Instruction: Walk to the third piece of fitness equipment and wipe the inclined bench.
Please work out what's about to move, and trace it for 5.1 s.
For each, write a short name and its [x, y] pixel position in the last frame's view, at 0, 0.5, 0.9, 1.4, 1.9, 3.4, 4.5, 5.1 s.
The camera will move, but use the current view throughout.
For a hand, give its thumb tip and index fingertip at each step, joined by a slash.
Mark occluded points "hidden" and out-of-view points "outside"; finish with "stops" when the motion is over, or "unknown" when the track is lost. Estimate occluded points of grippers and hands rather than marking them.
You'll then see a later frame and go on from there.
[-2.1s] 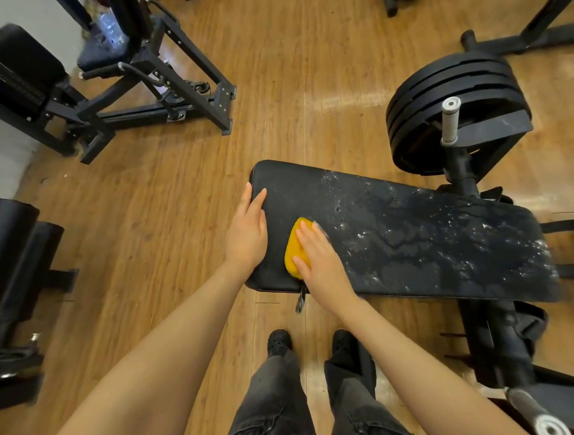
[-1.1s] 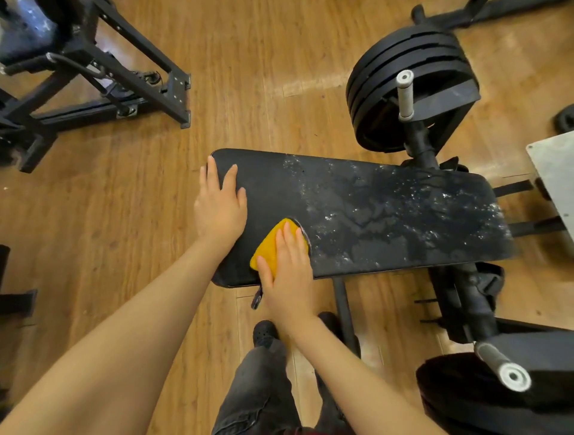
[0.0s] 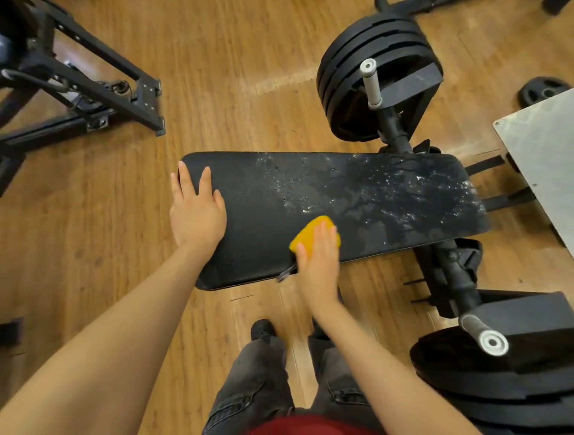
yellow cleaning cloth: [314, 236] [346, 230] [294, 211] [282, 235] [292, 252] [340, 195] [257, 166] [264, 171]
right hand: [299, 242]/[321, 222] [337, 234]/[355, 218] [284, 218]/[298, 194] [271, 243]/[279, 215] [284, 264]/[292, 234] [336, 197]/[350, 181] [254, 166]/[255, 146] [261, 173]/[263, 153]

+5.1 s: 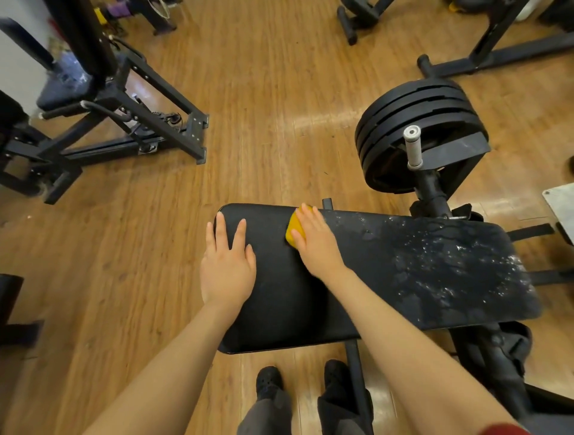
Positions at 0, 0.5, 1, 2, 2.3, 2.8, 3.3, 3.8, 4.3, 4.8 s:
yellow cleaning cloth: [298, 227] [312, 269] [326, 253] [349, 235] [354, 233] [365, 224] [351, 247] [365, 225] [407, 225] [400, 218]
left hand: [247, 245]/[239, 219] [247, 247]/[238, 222] [261, 232]/[255, 208] [262, 233]/[256, 208] [262, 233]/[255, 209] [263, 232]/[259, 210] [334, 214]/[337, 205] stops
right hand: [294, 230]/[299, 209] [306, 276]/[314, 248] [321, 260]/[331, 235] [346, 238]/[355, 220] [350, 236]/[367, 220] [362, 225]/[376, 214] [344, 248]/[359, 234] [360, 228]/[373, 219] [400, 225]/[405, 228] [398, 212]/[399, 220]

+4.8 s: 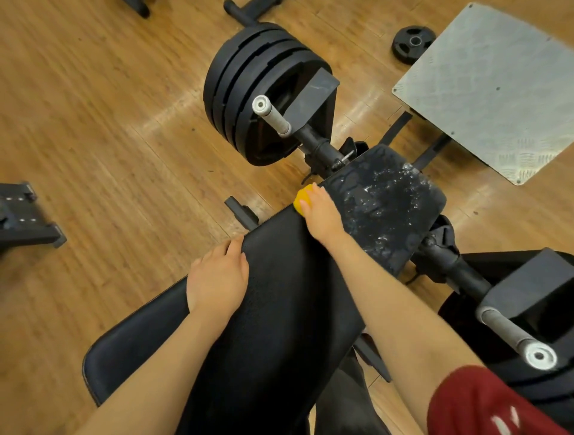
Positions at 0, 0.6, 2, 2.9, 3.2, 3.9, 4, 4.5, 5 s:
yellow cleaning cloth: [305, 198] [309, 224] [339, 238] [337, 280] [343, 281] [375, 253] [392, 235] [370, 247] [365, 258]
left hand: [239, 250]/[235, 231] [240, 250]/[235, 231] [240, 254]/[236, 235] [281, 267]/[277, 239] [279, 266]/[275, 241] [315, 236]/[312, 214] [315, 236]/[312, 214] stops
right hand: [300, 197]/[305, 200] [306, 229]/[312, 212] [334, 239]/[340, 229] [331, 288]/[343, 266] [340, 288]/[347, 268] [371, 257]/[380, 243] [390, 237]/[399, 228] [366, 253]/[373, 235] [360, 268]/[367, 246]

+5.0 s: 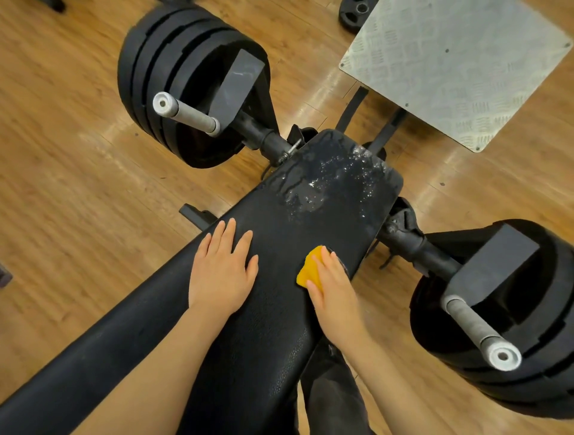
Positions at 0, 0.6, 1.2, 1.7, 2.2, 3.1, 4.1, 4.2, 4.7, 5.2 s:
yellow cleaning cloth: [313, 266] [301, 258] [285, 251] [273, 195] [255, 182] [296, 205] [349, 203] [343, 227] [361, 198] [340, 181]
left hand: [255, 253]/[248, 226] [254, 255]/[247, 229] [249, 250]/[245, 222] [231, 252]/[228, 229] [232, 252]/[229, 227] [256, 230]/[251, 209] [299, 214]/[289, 192] stops
right hand: [307, 279]/[315, 251] [298, 270]/[301, 241] [282, 264]/[285, 234] [271, 203]/[277, 184] [254, 183]/[260, 169] [291, 211]/[302, 193] [344, 207]/[356, 195] [339, 231]/[352, 214] [358, 201]/[370, 190] [337, 186]/[344, 173]

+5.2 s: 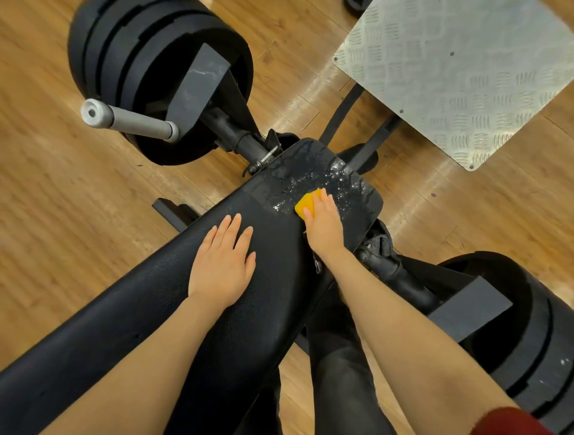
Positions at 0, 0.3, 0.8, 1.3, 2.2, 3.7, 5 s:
yellow cleaning cloth: [310, 204] [293, 260] [291, 211] [279, 205] [270, 206] [251, 208] [317, 239]
left hand: [253, 249]/[246, 222] [252, 250]/[246, 223] [252, 250]/[246, 224] [234, 257]/[229, 232] [234, 255]/[230, 230] [234, 253]/[229, 232] [281, 218]/[274, 195]
right hand: [306, 209]/[317, 194] [289, 271]/[300, 243] [287, 220]/[299, 200] [276, 212]/[287, 194] [266, 216]/[277, 196] [249, 222]/[247, 202] [311, 247]/[324, 226]

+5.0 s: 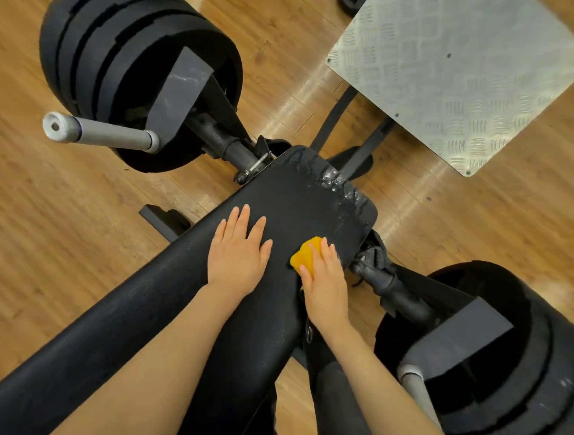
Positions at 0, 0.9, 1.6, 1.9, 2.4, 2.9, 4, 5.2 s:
yellow cleaning cloth: [308, 256] [360, 196] [348, 194] [331, 227] [322, 231] [321, 196] [323, 175] [312, 170]
right hand: [301, 264]/[316, 240] [358, 200]/[368, 195] [343, 199]/[358, 187] [326, 233]/[338, 214] [318, 241]/[329, 217] [317, 204]/[328, 186] [319, 179]/[330, 165] [309, 175]/[318, 159]

